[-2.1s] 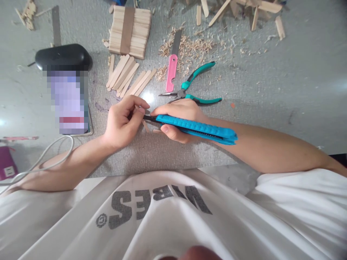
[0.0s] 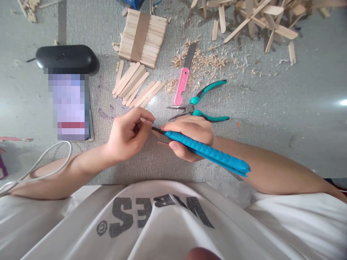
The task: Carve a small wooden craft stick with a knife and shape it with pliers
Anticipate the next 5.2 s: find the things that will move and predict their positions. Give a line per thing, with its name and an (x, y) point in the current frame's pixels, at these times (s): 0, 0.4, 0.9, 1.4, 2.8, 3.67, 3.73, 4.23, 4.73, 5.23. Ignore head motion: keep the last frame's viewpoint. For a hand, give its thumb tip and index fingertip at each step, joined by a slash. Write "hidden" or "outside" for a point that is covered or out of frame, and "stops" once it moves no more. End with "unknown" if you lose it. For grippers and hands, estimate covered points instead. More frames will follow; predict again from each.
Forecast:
blue utility knife: (202, 149) (203, 149) (203, 151) (201, 149) (192, 156) (193, 154) (193, 155) (211, 142) (183, 142) (166, 142)
notched wooden craft stick: (154, 132) (153, 130) (151, 126) (150, 124) (150, 121) (150, 121) (150, 121) (150, 127) (144, 115) (139, 112)
left hand: (149, 122)/(152, 124) (147, 121)/(151, 122) (145, 118)/(150, 119) (144, 117)/(150, 119) (144, 116)/(147, 119) (143, 115)/(147, 119) (143, 115)/(146, 120) (143, 119)/(146, 125) (137, 112)/(144, 114) (135, 116)/(126, 119)
right hand: (166, 147)/(159, 133) (169, 146)/(162, 134) (171, 145)/(164, 133) (170, 144)/(163, 133) (166, 148)/(158, 132) (167, 146)/(158, 132) (167, 146)/(158, 133) (177, 137)/(164, 129) unknown

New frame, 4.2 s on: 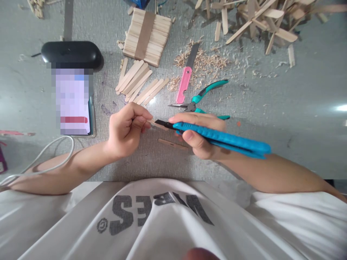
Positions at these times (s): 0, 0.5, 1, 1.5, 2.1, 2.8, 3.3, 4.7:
blue utility knife: (214, 137) (186, 138) (168, 139) (156, 133) (140, 138) stops
notched wooden craft stick: (153, 123) (147, 111) (143, 107) (142, 109) (144, 98) (147, 117) (153, 129) (154, 128)
teal-handled pliers: (196, 105) (196, 105) (196, 105) (196, 105) (195, 106) (188, 114) (187, 121) (185, 121)
left hand: (147, 114)/(149, 121) (141, 108)/(147, 110) (139, 111)/(130, 114) (139, 114)/(135, 111) (136, 102)/(140, 98) (141, 119)/(146, 116) (150, 129)/(150, 126) (161, 145)/(158, 99)

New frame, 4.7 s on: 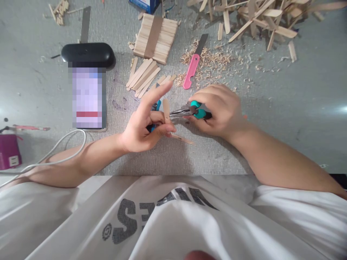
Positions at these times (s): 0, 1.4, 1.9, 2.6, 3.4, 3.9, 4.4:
notched wooden craft stick: (167, 116) (164, 115) (164, 111) (167, 124) (177, 116) (175, 125) (170, 122)
teal-handled pliers: (195, 110) (191, 112) (188, 114) (190, 121) (199, 111) (194, 117) (190, 118)
left hand: (172, 134)/(172, 85) (173, 127)/(166, 89) (166, 117)/(161, 89) (161, 107)/(154, 121) (169, 129)/(157, 139) (162, 121)/(156, 131) (160, 113)/(155, 128)
right hand: (182, 120)/(186, 104) (180, 116)/(180, 106) (176, 121)/(181, 112) (177, 127)/(182, 119) (181, 118)/(186, 110) (178, 128)/(181, 114) (177, 127)/(179, 115)

